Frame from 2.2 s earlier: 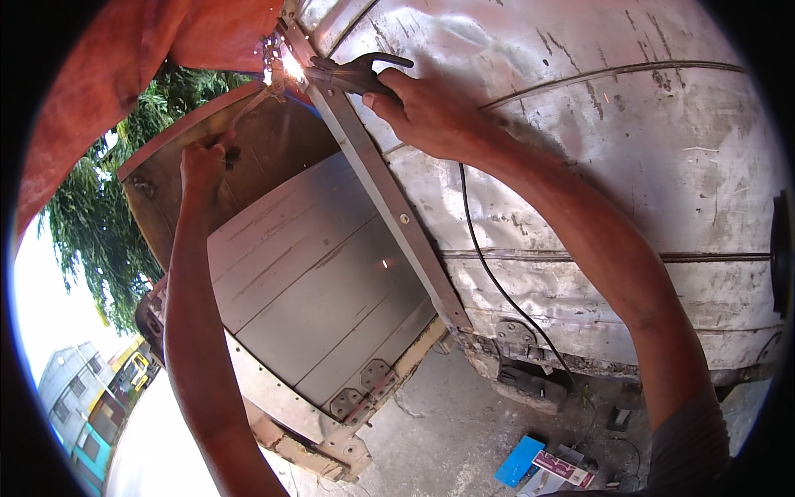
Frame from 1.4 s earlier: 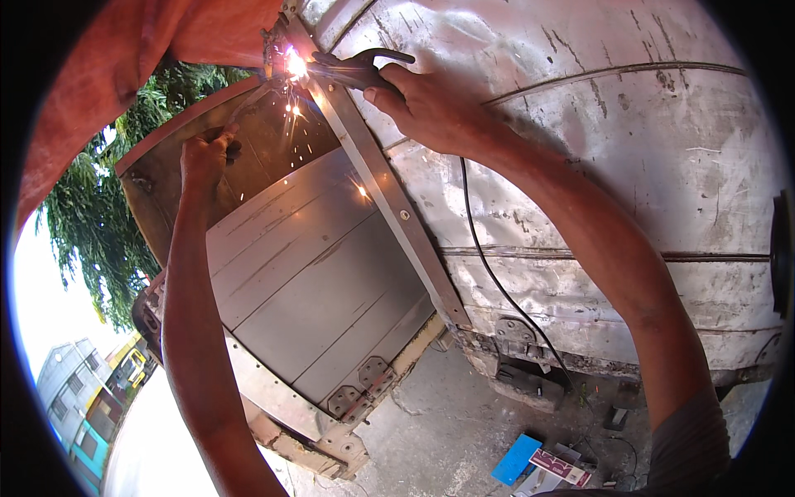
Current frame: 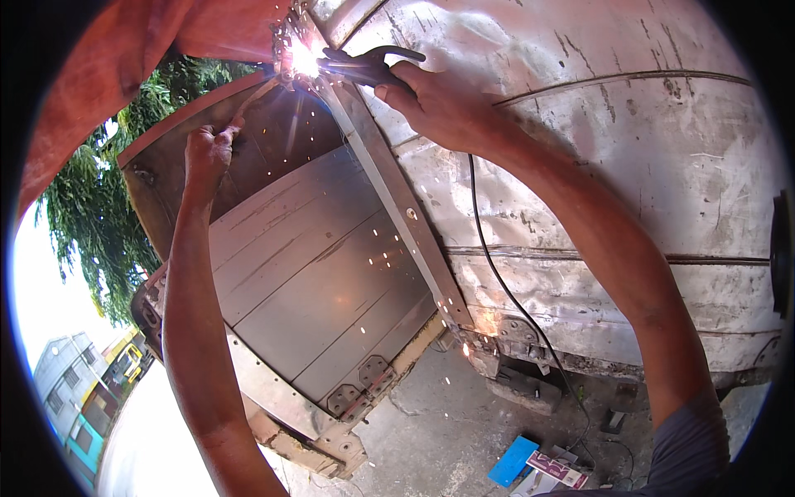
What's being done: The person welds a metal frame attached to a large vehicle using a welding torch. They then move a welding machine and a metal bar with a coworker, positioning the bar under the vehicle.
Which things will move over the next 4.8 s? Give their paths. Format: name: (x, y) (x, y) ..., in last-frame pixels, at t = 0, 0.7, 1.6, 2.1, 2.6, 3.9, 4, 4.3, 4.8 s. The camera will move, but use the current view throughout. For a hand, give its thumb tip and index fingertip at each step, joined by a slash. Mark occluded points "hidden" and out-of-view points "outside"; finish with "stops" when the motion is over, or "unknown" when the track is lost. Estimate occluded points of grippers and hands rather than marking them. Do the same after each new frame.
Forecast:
right hand: (377, 91)/(402, 89) (377, 89)/(403, 86) (371, 85)/(388, 78) (370, 76)/(392, 76) (371, 78)/(396, 80) (368, 82)/(389, 77) (367, 82)/(389, 76) (367, 80)/(388, 74) (382, 83)/(404, 79)

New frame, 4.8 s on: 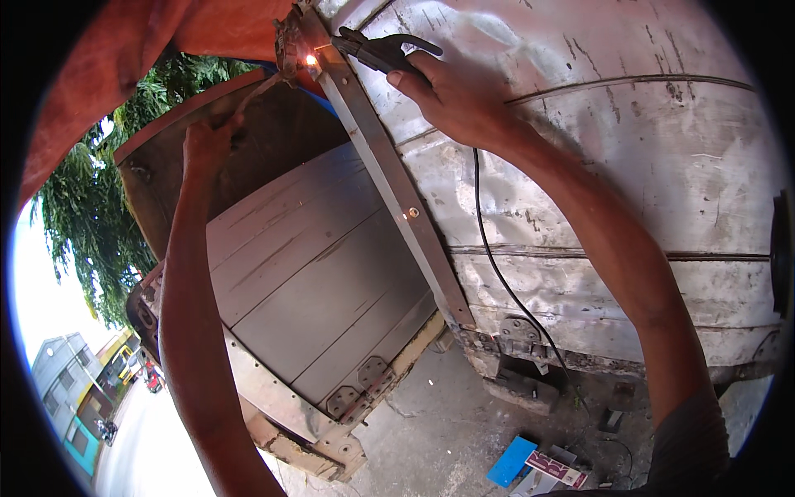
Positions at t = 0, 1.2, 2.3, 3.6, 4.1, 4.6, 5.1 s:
black welding electrode holder: (384, 55) (371, 63) (370, 62) (369, 58) stops
right hand: (393, 80)/(413, 77) (379, 84)/(404, 85) (377, 81)/(392, 74) (375, 78)/(395, 74) (377, 76)/(397, 71) (374, 72)/(394, 66) (373, 74)/(395, 78)

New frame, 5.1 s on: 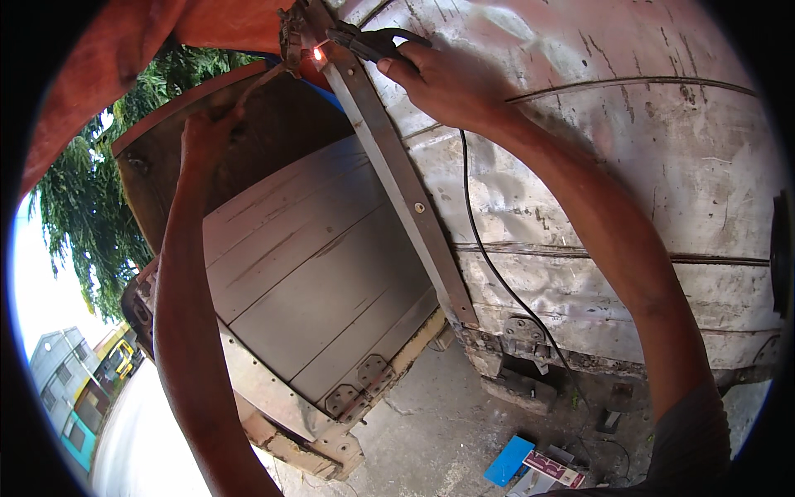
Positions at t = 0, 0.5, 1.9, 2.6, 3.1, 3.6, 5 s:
black welding electrode holder: (376, 46) (375, 49) (372, 50) (371, 45) (367, 48) (362, 47) (360, 47)
right hand: (381, 65)/(402, 70) (380, 66)/(396, 63) (379, 65)/(394, 61) (377, 63)/(396, 64) (372, 66)/(396, 71) (363, 66)/(392, 72) (363, 65)/(386, 64)

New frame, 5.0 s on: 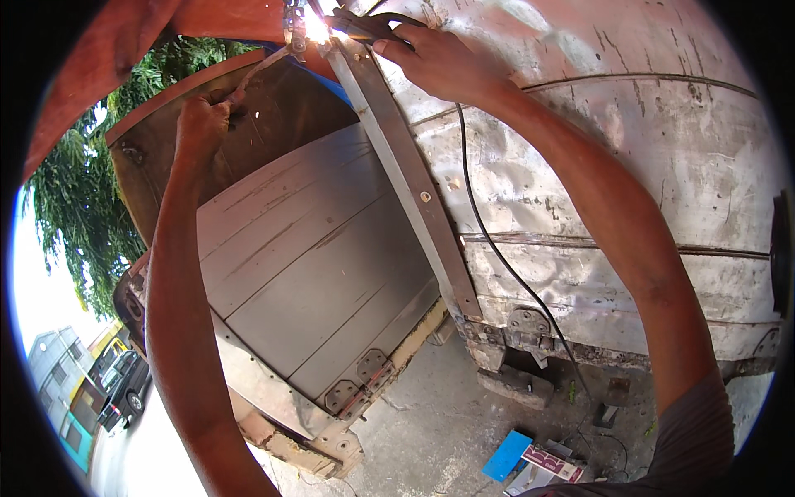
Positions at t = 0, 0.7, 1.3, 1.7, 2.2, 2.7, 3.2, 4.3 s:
black welding electrode holder: (373, 29) (376, 25) (375, 27) (374, 25) (456, 70) (578, 317) (583, 396) (590, 450)
left hand: (240, 90)/(241, 95) (237, 90)/(237, 93) (239, 93)/(239, 97) (237, 93)/(240, 91) (237, 95)/(228, 109) (243, 87)/(239, 100) (251, 82)/(244, 90) (249, 73)/(257, 81)
right hand: (376, 46)/(397, 48) (378, 43)/(396, 41) (375, 44)/(395, 40) (375, 46)/(393, 34) (470, 106)/(475, 120) (586, 349)/(586, 335) (579, 422)/(578, 427) (566, 478)/(584, 452)

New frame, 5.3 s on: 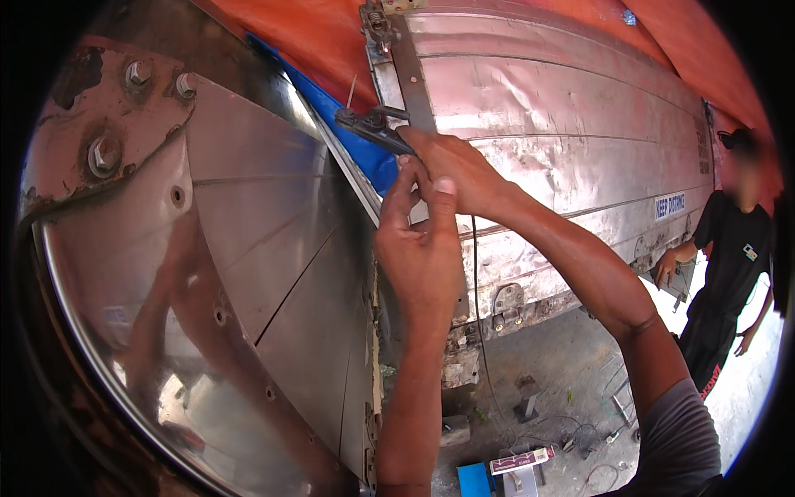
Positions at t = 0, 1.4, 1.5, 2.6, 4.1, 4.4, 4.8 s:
black welding electrode holder: (376, 129) (380, 90) (381, 90) (380, 88) (372, 87) stops
left hand: (446, 180)/(415, 167) (559, 225)/(490, 178) (559, 224)/(491, 179) (559, 228)/(493, 180) (570, 240)/(495, 182) stops
right hand: (405, 167)/(408, 144) (399, 114)/(408, 103) (399, 113)/(408, 100) (397, 110)/(407, 99) (388, 114)/(402, 109) stops

